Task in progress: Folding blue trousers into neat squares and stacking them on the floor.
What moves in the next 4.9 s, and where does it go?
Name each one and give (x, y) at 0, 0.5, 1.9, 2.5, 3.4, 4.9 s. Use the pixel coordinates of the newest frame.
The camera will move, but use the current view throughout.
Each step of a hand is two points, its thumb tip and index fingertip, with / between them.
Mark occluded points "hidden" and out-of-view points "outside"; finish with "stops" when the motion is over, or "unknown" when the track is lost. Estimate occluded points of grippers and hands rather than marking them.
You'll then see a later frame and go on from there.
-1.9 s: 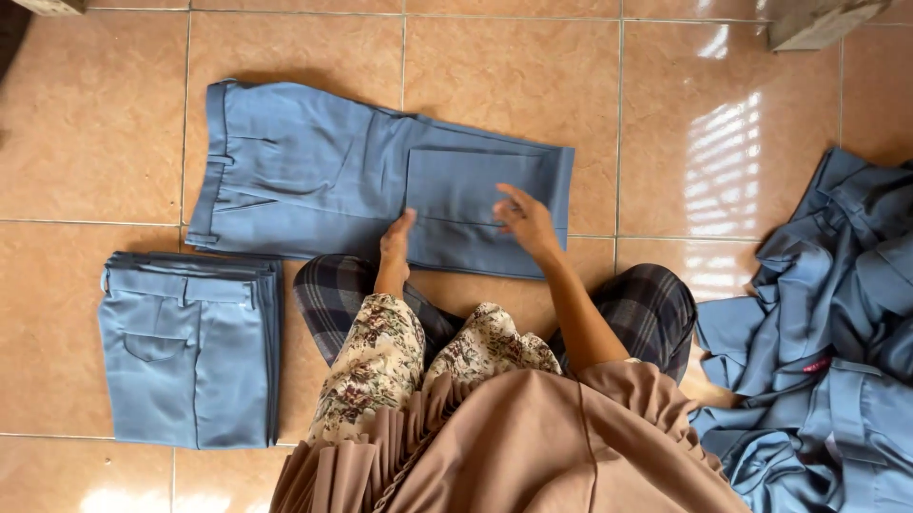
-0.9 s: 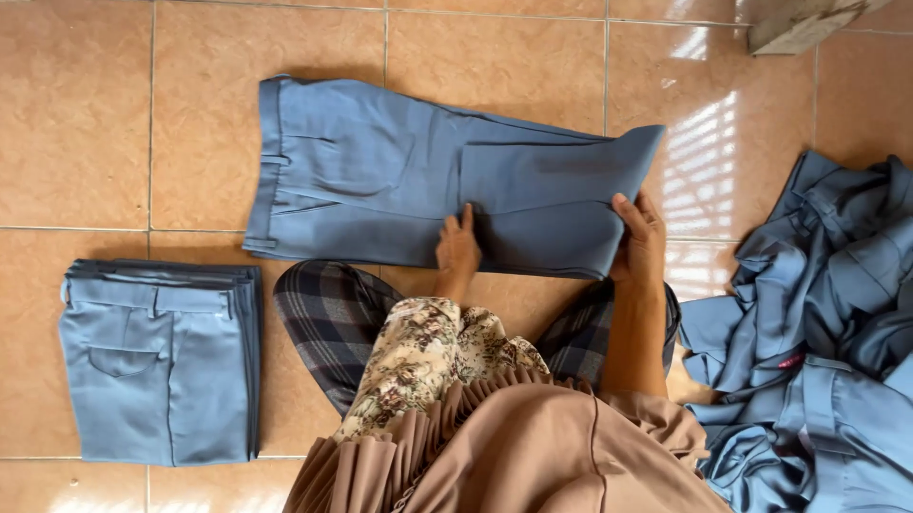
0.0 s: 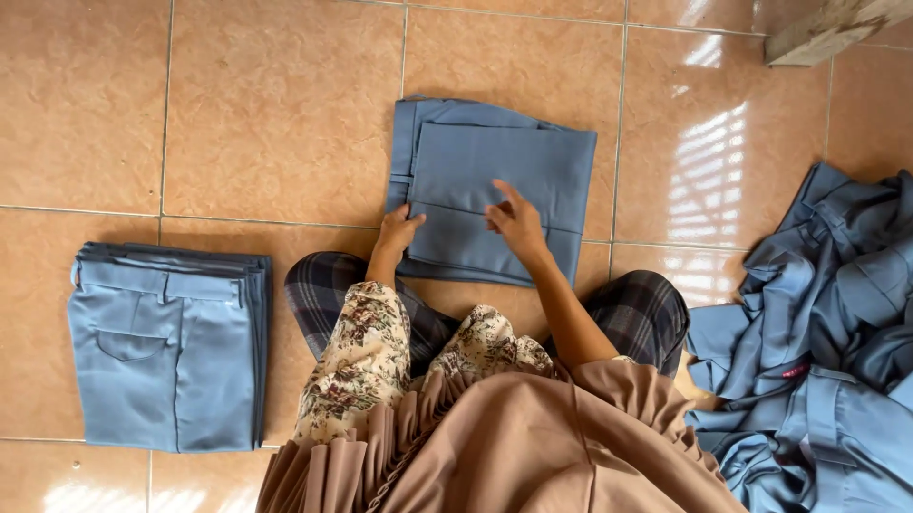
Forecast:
blue trousers: (492, 192) (487, 190) (483, 189) (483, 193) (473, 188) (424, 216)
left hand: (428, 212)/(414, 202) (437, 211)/(412, 180) (436, 209)/(430, 180) (435, 210)/(429, 181) (428, 207)/(423, 181) (430, 200)/(419, 193)
right hand: (489, 209)/(496, 184) (514, 217)/(516, 198) (527, 146)/(528, 125) (566, 157)/(579, 149) (505, 254)/(526, 230) (497, 273)/(489, 254)

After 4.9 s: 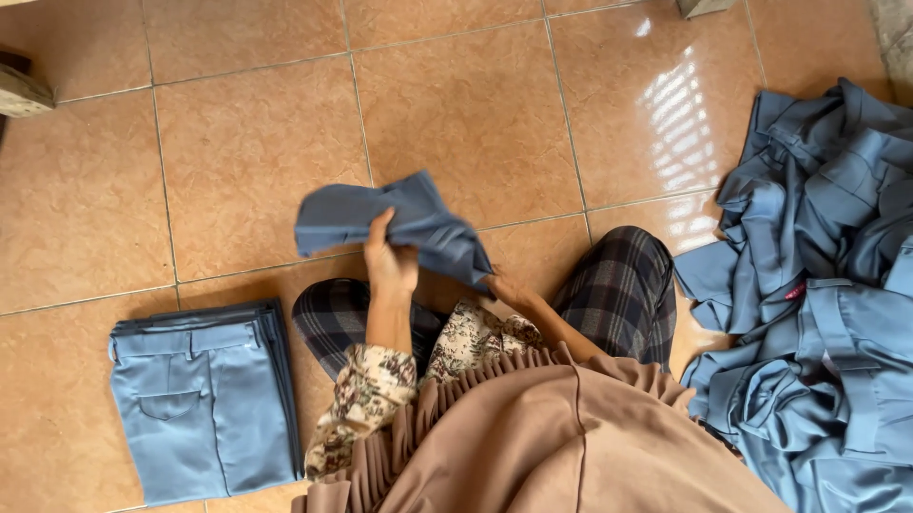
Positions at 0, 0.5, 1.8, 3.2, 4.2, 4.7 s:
blue trousers: (399, 228) (451, 196) (306, 252) (207, 443) (163, 432) (163, 432)
left hand: (393, 204)/(386, 205) (460, 267)/(469, 291) (274, 349)/(273, 328) (291, 505)/(280, 512) (239, 393)/(186, 408) (295, 290)/(250, 281)
right hand: (488, 269)/(476, 253) (494, 261)/(488, 264) (355, 153)/(363, 139) (261, 350)/(270, 326) (256, 358)/(221, 337) (317, 276)/(303, 241)

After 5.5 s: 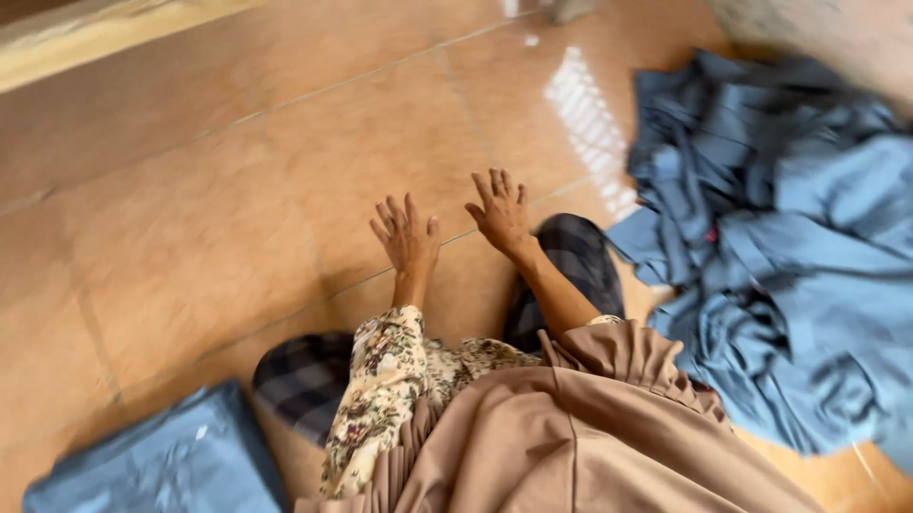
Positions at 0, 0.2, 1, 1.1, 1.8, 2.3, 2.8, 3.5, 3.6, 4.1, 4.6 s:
blue trousers: hidden hidden outside outside (826, 266) (814, 269) (794, 279) (712, 251) (691, 242) (599, 178) (457, 184)
crumpled blue trousers: (827, 292) (827, 292) (879, 215) (871, 213) (858, 215) stops
left hand: (435, 219)/(408, 194) (507, 210)/(490, 180) (666, 261)/(666, 244) (671, 263)/(671, 247) (666, 196)/(614, 185) (631, 199)/(612, 180) (597, 181)/(582, 172) (460, 175)/(444, 159) (449, 190)/(432, 174) (360, 237)/(349, 219) (227, 298)/(215, 286)
right hand: (467, 206)/(476, 173) (538, 198)/(554, 169) (826, 265)/(841, 238) (825, 258)/(836, 230) (711, 175)/(726, 148) (697, 182)/(696, 188) (598, 211)/(614, 184) (565, 200)/(558, 194) (543, 199)/(537, 196) (468, 235)/(444, 201) (447, 249)/(423, 243)

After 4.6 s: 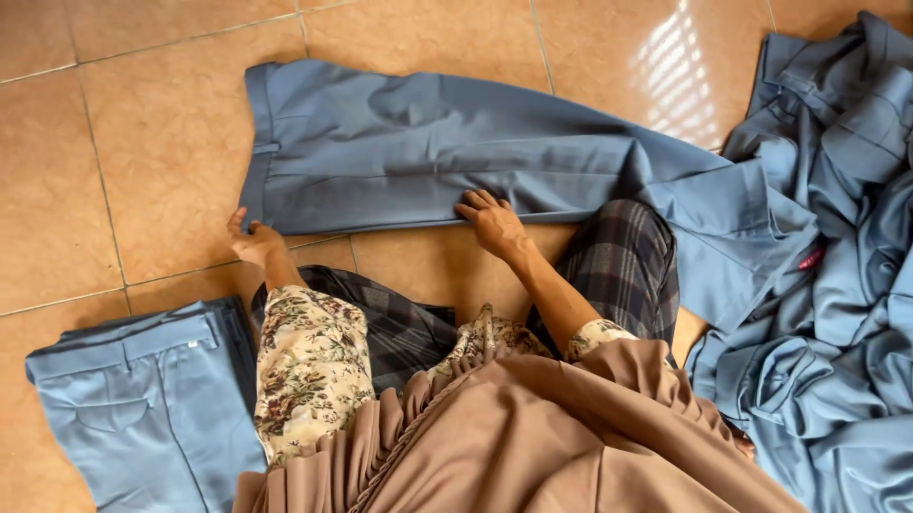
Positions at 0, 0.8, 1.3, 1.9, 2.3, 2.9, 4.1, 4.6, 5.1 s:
blue trousers: (506, 154) (477, 156) (376, 173) (373, 177) (347, 179) (307, 182) (314, 180) stops
left hand: (253, 220)/(244, 206) (397, 191)/(398, 207) (334, 249)/(298, 234) (451, 214)/(455, 232) (378, 192)/(386, 196) (370, 245)/(333, 240) (382, 248)/(375, 243) (381, 248)/(379, 249) (387, 240)/(366, 218)
right hand: (479, 220)/(457, 209) (480, 221)/(464, 209) (490, 230)/(473, 214) (479, 230)/(467, 220) (514, 212)/(500, 199) (528, 201)/(524, 185) (542, 196)/(549, 195) (528, 193)/(548, 180) (511, 190)/(537, 170)

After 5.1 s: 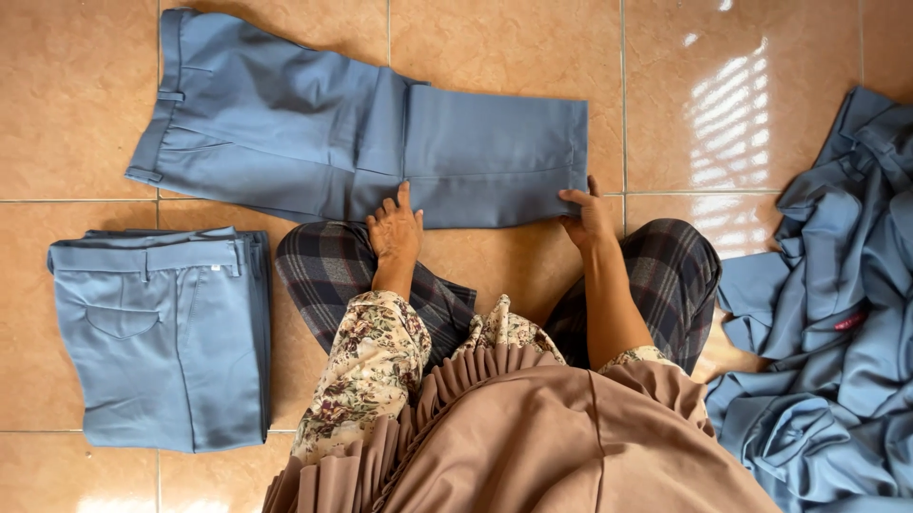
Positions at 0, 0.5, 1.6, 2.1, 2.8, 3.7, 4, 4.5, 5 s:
blue trousers: (364, 143) (420, 164) (471, 163) (495, 163) (404, 158) (402, 170) (401, 170) (407, 160) (457, 158)
left hand: (419, 212)/(402, 186) (503, 231)/(503, 195) (533, 252)/(531, 247) (556, 256)/(582, 219) (421, 179)/(409, 194) (476, 179)/(467, 151) (460, 171)/(457, 145) (468, 207)/(453, 180) (500, 219)/(483, 194)
right hand: (557, 189)/(586, 174) (682, 204)/(680, 166) (746, 206)/(743, 167) (774, 218)/(776, 165) (470, 219)/(471, 183) (529, 178)/(544, 152) (573, 162)/(588, 136) (596, 199)/(617, 188) (657, 176)/(655, 167)

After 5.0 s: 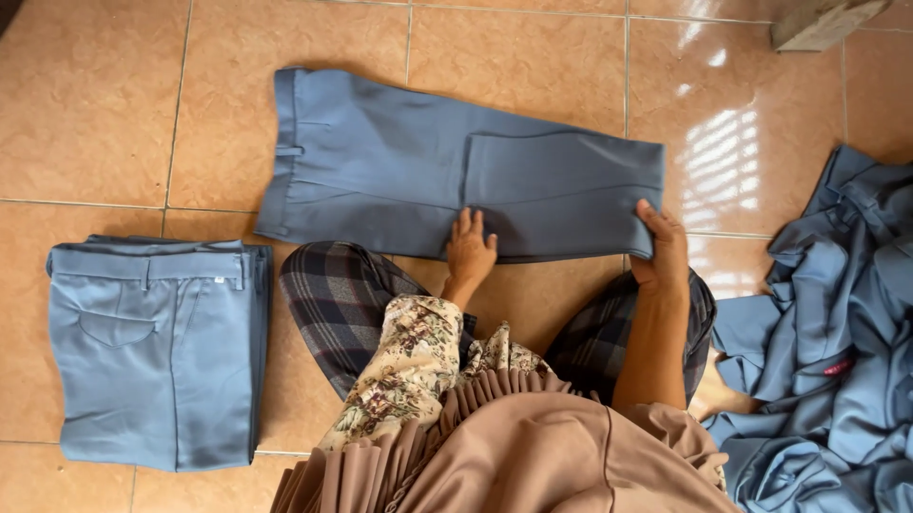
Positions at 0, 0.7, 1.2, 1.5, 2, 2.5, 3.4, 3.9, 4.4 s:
blue trousers: (456, 178) (504, 194) (489, 199) (489, 199) (531, 197) (529, 188) (519, 198) (520, 200) (517, 211)
left hand: (494, 240)/(479, 214) (474, 191)/(484, 207) (421, 220)/(409, 219) (413, 230)/(397, 227) (445, 241)/(434, 235) (487, 220)/(480, 192) (480, 217)/(473, 189) (460, 218)/(451, 194) (461, 243)/(429, 234)
right hand: (646, 207)/(645, 199) (508, 210)/(514, 195) (528, 236)/(526, 222) (529, 246)/(529, 228) (568, 239)/(568, 225) (503, 221)/(511, 194) (588, 166)/(610, 146) (567, 223)/(593, 203) (520, 294)/(554, 239)

